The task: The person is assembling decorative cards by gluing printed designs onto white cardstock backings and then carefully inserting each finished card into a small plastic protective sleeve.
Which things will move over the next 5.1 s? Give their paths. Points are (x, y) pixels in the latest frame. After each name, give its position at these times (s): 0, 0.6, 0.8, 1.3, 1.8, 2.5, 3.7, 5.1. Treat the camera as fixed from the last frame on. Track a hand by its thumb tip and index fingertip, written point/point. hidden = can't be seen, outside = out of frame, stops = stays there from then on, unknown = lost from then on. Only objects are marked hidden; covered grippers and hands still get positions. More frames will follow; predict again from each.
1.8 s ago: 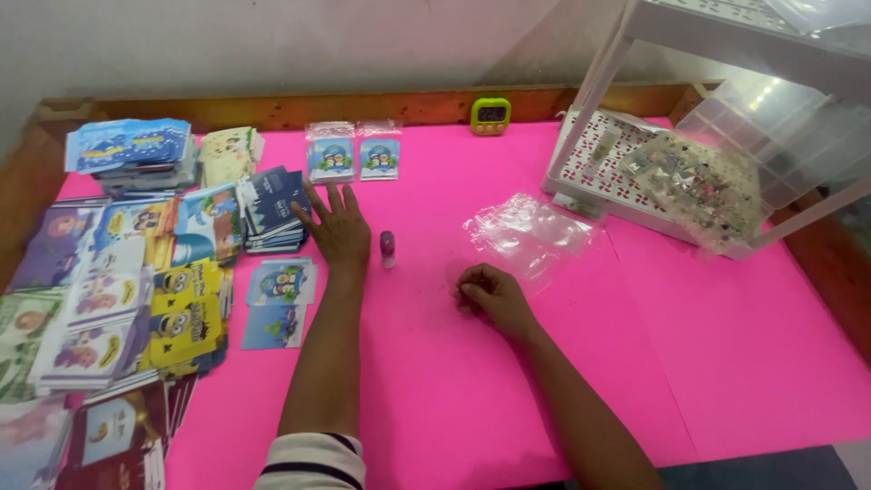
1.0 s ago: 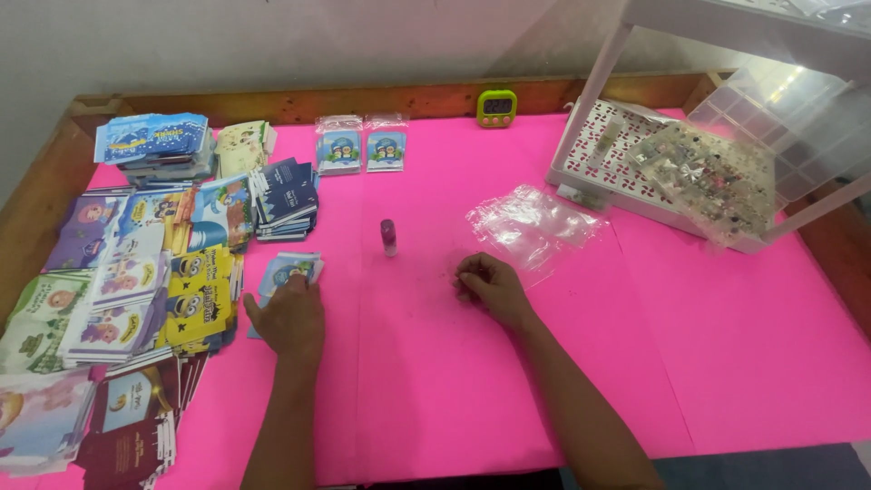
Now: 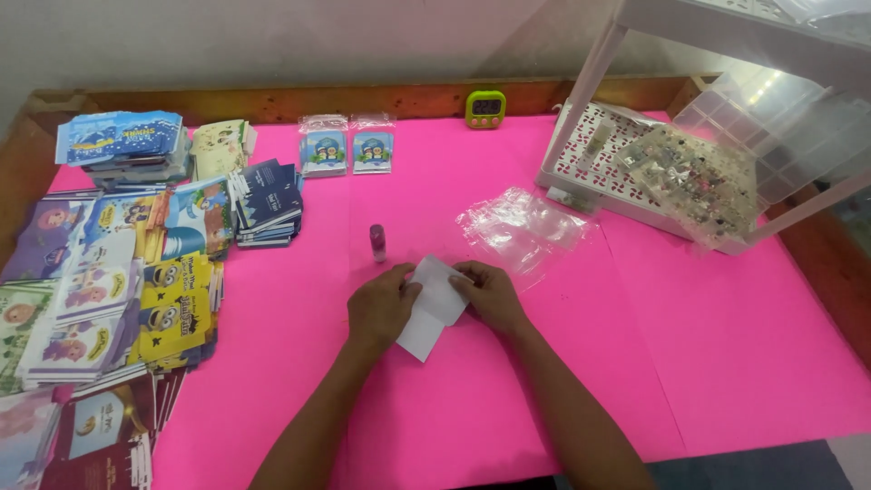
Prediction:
purple glue stick: (378, 242) (378, 242) (378, 242) (376, 243) (391, 240) (394, 251) (422, 256) (394, 273)
left hand: (415, 283)/(410, 268) (405, 270)/(395, 281) (387, 253)/(353, 236) (389, 250)/(377, 243) (390, 247)/(386, 234) (397, 260)/(379, 240) (422, 256)/(432, 234) (392, 277)/(406, 258)
right hand: (451, 281)/(448, 274) (446, 283)/(450, 276) (436, 291)/(442, 271) (435, 294)/(442, 271) (435, 290)/(437, 276) (424, 306)/(415, 299) (417, 315)/(414, 311) (406, 326)/(406, 303)

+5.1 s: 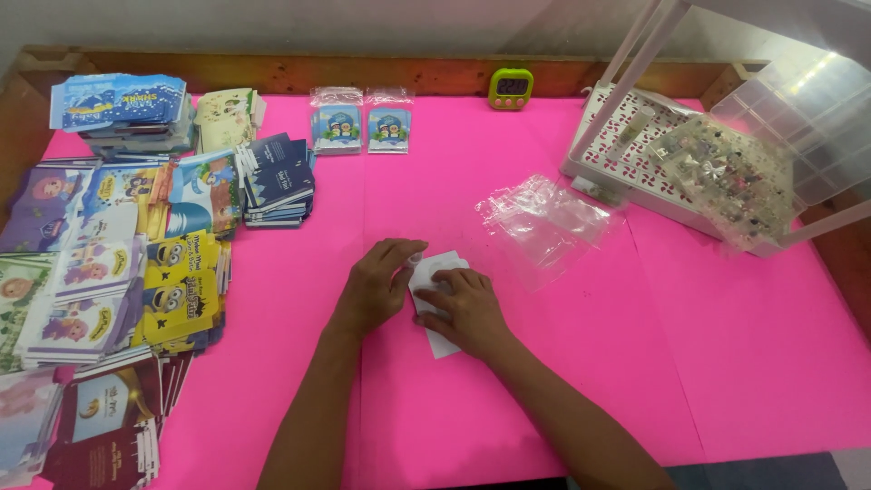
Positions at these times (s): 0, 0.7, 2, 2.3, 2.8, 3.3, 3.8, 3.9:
purple glue stick: (412, 261) (414, 265) (395, 296) (378, 223) (407, 213) stops
left hand: (410, 266)/(425, 246) (413, 271)/(428, 250) (384, 300)/(398, 285) (381, 234)/(368, 210) (417, 227)/(399, 185) (411, 233)/(392, 184) (400, 276)/(404, 269) (398, 284)/(403, 278)
right hand: (420, 315)/(421, 292) (419, 319)/(420, 289) (423, 323)/(432, 292) (422, 323)/(433, 284) (417, 320)/(437, 254) (437, 291)/(448, 240) stops

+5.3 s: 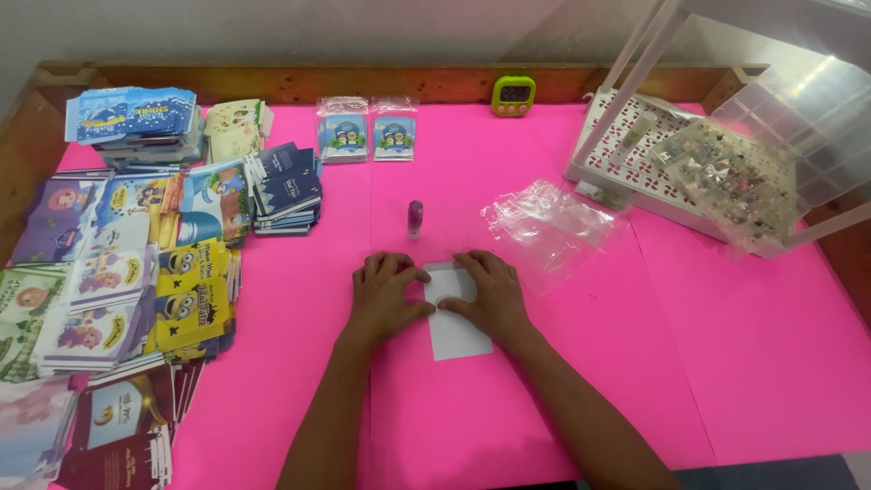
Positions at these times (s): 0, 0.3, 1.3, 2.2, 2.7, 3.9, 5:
blue cartoon card with white back: (459, 310) (459, 312) (458, 313) (453, 292) (452, 289) (455, 286) (463, 303)
left hand: (430, 307)/(425, 284) (430, 308)/(422, 272) (424, 303)/(443, 274) (416, 311)/(433, 276) (432, 306)/(418, 255) (445, 294)/(446, 275) (428, 270)/(432, 244)
right hand: (443, 301)/(457, 256) (445, 301)/(456, 265) (457, 325)/(457, 275) (463, 302)/(462, 273) (469, 276)/(471, 242) (458, 299)/(468, 260) (488, 276)/(478, 280)

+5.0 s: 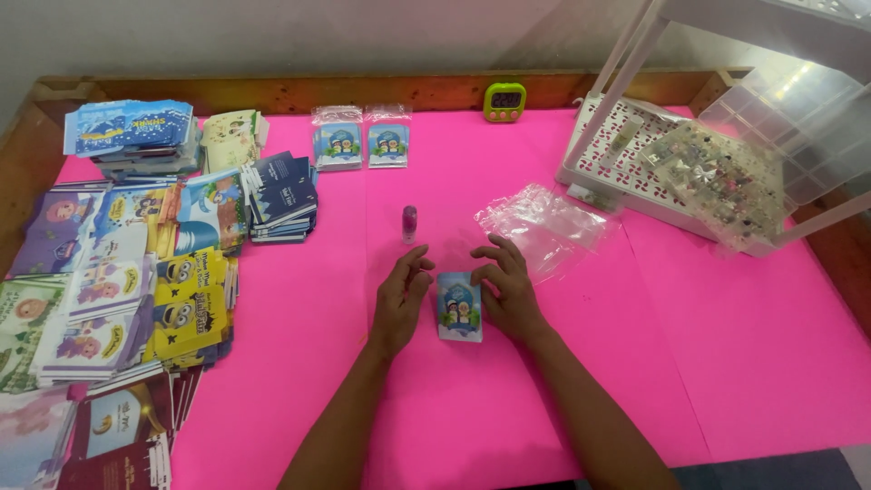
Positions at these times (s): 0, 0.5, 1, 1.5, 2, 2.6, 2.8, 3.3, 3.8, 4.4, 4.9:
blue cartoon card with white back: (459, 306) (454, 293) (456, 297) (456, 297) (448, 282) (449, 304) (449, 306) (445, 297) (445, 290) (440, 254) (443, 268)
clear plastic sleeve: hidden hidden (520, 250) (498, 246) (482, 256) (479, 307) (476, 310) (469, 317) (467, 324) (473, 326) (477, 327)
left hand: (424, 274)/(427, 248) (446, 294)/(432, 249) (445, 297)/(457, 284) (443, 294)/(459, 285) (453, 285)/(448, 273) (451, 290)/(446, 298) (456, 295)/(443, 305) (446, 284)/(446, 288) (441, 278)/(444, 282) (426, 276)/(424, 253) (426, 281)/(422, 246)
right hand: (483, 279)/(473, 283) (507, 254)/(511, 232) (521, 254)/(525, 254) (512, 258)/(517, 258) (485, 266)/(487, 265) (465, 283)/(463, 273) (464, 288)/(462, 282) (469, 288)/(466, 284) (465, 291)/(464, 290) (460, 298)/(464, 288) (465, 291)/(469, 271)

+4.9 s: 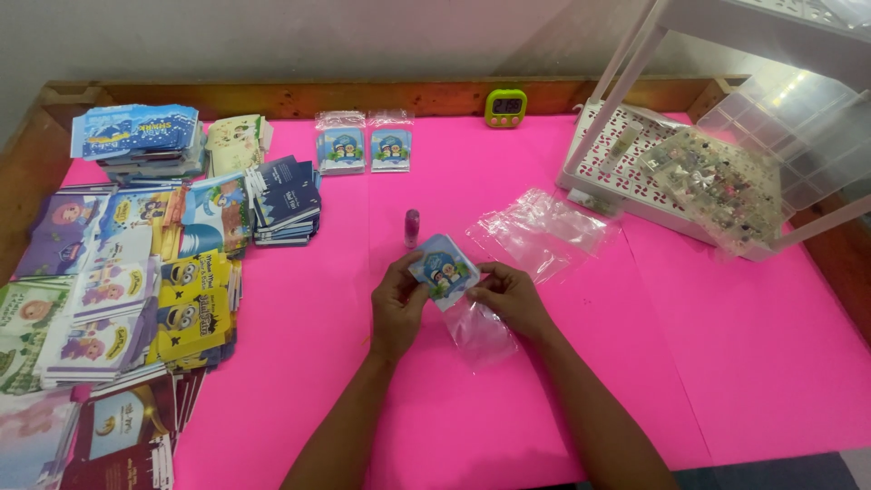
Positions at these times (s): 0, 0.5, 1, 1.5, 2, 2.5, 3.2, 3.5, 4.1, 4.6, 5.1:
blue cartoon card with white back: (444, 271) (435, 279) (437, 290) (437, 294) (437, 296) (443, 298) (461, 292) (463, 293) (463, 290) (474, 307) (471, 301)
clear plastic sleeve: (478, 329) (476, 326) (477, 329) (475, 325) (475, 326) (480, 327) (480, 315) (482, 314) (480, 308) (473, 304) (470, 298)
left hand: (427, 284)/(424, 249) (438, 290)/(403, 241) (452, 297)/(442, 270) (441, 294)/(444, 282) (441, 296)/(445, 285) (448, 294)/(449, 280) (435, 281)/(442, 265) (441, 283)/(445, 268) (440, 284)/(439, 269) (447, 287)/(453, 282) (445, 287)/(447, 278)
right hand: (466, 294)/(469, 274) (463, 304)/(464, 272) (467, 298)/(463, 290) (465, 302)/(462, 291) (465, 305)/(462, 295) (463, 304)/(461, 300) (470, 283)/(471, 281) (472, 282)/(472, 278) (465, 293)/(466, 272) (470, 308)/(463, 281) (469, 318)/(463, 294)

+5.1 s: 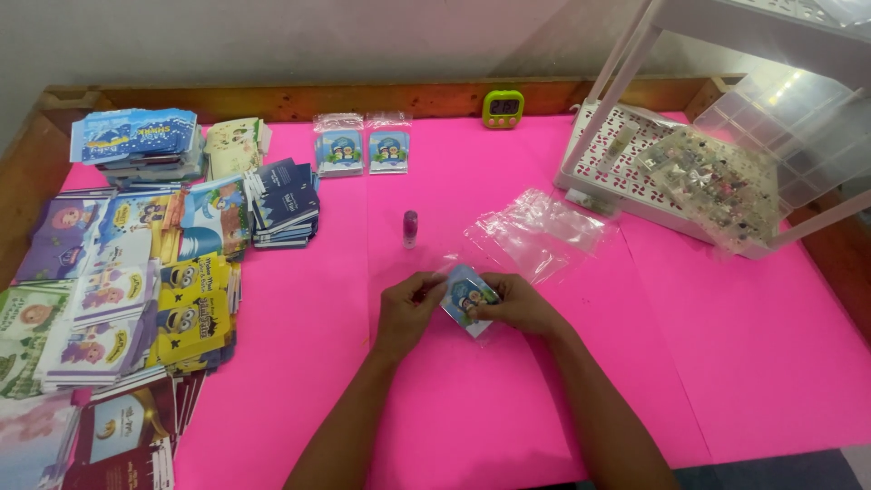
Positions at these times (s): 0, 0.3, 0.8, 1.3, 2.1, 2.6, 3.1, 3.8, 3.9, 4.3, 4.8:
blue cartoon card with white back: (470, 301) (469, 300) (472, 304) (474, 303) (475, 306) (503, 233) (407, 141) (392, 152) (390, 152) (385, 149) (382, 147)
clear plastic sleeve: (468, 298) (467, 297) (469, 300) (469, 298) (470, 302) (503, 227) (408, 134) (391, 146) (389, 145) (385, 144) (383, 142)
left hand: (444, 287)/(446, 278) (445, 289)/(446, 275) (449, 293)/(449, 279) (446, 291)/(438, 289) (453, 300)/(452, 288) (435, 283)/(433, 264) (443, 288)/(452, 280) stops
right hand: (467, 318)/(462, 294) (468, 316)/(462, 294) (467, 317)/(462, 294) (470, 309)/(465, 292) (468, 313)/(462, 294) (513, 235)/(532, 230) (410, 170)/(410, 141) (393, 178)/(395, 148) (389, 175)/(396, 142) (387, 176)/(392, 139) (419, 169)/(411, 150)

